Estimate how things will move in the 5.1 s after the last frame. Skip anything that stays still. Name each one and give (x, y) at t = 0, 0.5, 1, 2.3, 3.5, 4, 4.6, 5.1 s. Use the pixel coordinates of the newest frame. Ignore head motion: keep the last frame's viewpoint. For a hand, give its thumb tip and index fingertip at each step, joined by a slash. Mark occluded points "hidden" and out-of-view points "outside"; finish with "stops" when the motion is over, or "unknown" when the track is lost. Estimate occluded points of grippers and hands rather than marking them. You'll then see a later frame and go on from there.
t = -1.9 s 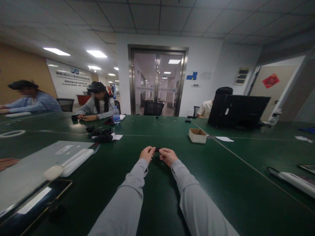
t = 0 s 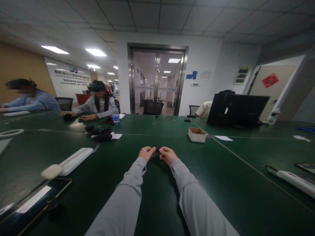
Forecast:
left hand: (156, 147)/(153, 154) (155, 146)/(154, 155) (157, 149)/(156, 146) stops

